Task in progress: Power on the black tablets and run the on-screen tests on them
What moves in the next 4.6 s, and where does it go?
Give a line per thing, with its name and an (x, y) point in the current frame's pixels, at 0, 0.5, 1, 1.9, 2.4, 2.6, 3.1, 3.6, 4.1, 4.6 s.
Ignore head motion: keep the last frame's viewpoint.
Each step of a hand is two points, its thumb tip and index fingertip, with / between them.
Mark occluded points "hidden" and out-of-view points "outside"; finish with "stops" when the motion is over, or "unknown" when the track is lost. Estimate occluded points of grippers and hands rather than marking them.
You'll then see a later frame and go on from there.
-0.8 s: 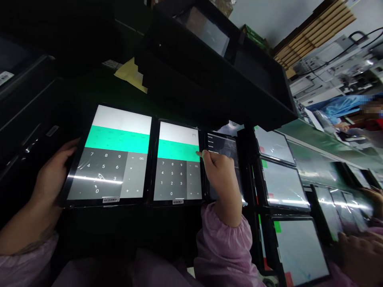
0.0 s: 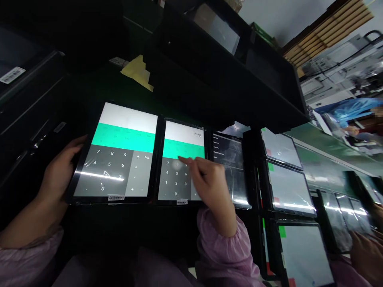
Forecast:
left hand: (85, 148)/(85, 138) (84, 150)/(86, 138) (83, 146)/(88, 131) (77, 146)/(91, 135) (87, 152)/(90, 136) (91, 152)/(91, 135) (90, 147)/(92, 132) (87, 146)/(92, 134) (87, 146)/(92, 134) (83, 137)/(94, 127)
right hand: (189, 160)/(189, 181) (208, 152)/(215, 173) (204, 153)/(214, 172) (146, 150)/(143, 150) (142, 154)/(139, 152) (115, 169)/(109, 158) (148, 152)/(145, 149) (145, 152)/(142, 149) (180, 144)/(175, 141) (191, 144)/(183, 140)

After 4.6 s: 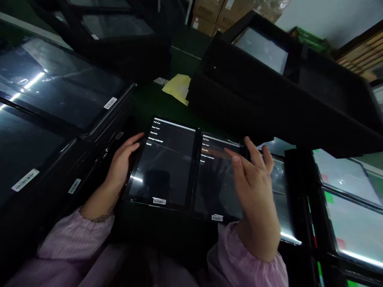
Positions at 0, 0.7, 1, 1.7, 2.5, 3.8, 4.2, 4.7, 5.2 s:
left hand: (139, 141)/(144, 133) (154, 127)/(150, 109) (149, 120)/(152, 109) (144, 119)/(150, 112) (148, 119)/(151, 117) (148, 129)/(152, 117) (152, 130)/(153, 116) (150, 123)/(154, 116) (156, 124)/(153, 114)
right hand: (234, 156)/(222, 150) (325, 176)/(296, 168) (279, 166)/(258, 164) (285, 166)/(262, 164) unknown

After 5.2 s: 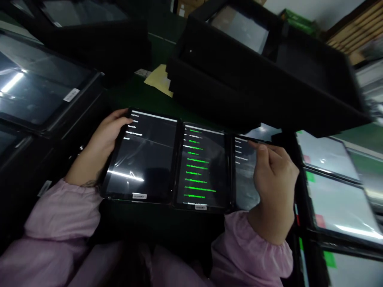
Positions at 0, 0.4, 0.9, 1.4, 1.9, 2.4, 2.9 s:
left hand: (134, 120)/(132, 110) (128, 117)/(133, 109) (129, 117)/(134, 110) (131, 117)/(133, 109) (133, 118)/(133, 108) (134, 125)/(135, 110) (135, 133)/(134, 110)
right hand: (259, 148)/(245, 144) (255, 150)/(242, 152) (256, 150)/(243, 151) (255, 150)/(244, 148) (234, 148)/(223, 147) (212, 153)/(203, 146) (210, 155)/(201, 151)

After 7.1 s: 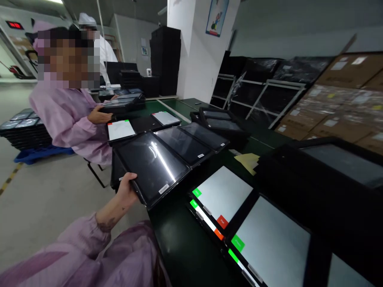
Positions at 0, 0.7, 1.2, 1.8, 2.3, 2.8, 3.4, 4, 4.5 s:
tray of three black tablets: hidden (207, 174) (286, 222) (280, 223) stops

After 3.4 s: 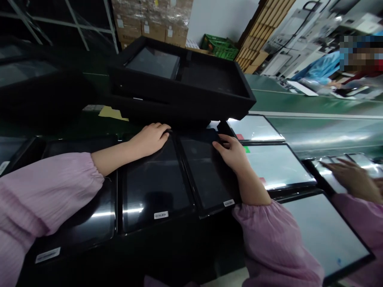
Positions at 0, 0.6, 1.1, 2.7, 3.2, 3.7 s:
left hand: (169, 132)/(170, 127) (170, 134)/(173, 135) (170, 134)/(173, 138) (119, 146)/(118, 137) (119, 142)/(114, 137) (50, 142)/(51, 136)
right hand: (213, 142)/(215, 136) (218, 149)/(225, 132) (212, 204)/(204, 156) (176, 229)/(155, 208) (194, 226)/(171, 213) unknown

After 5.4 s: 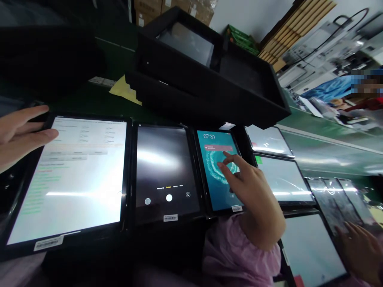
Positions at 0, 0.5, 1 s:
right hand: (221, 165)/(225, 171) (206, 207)/(209, 214) (188, 245)/(169, 229)

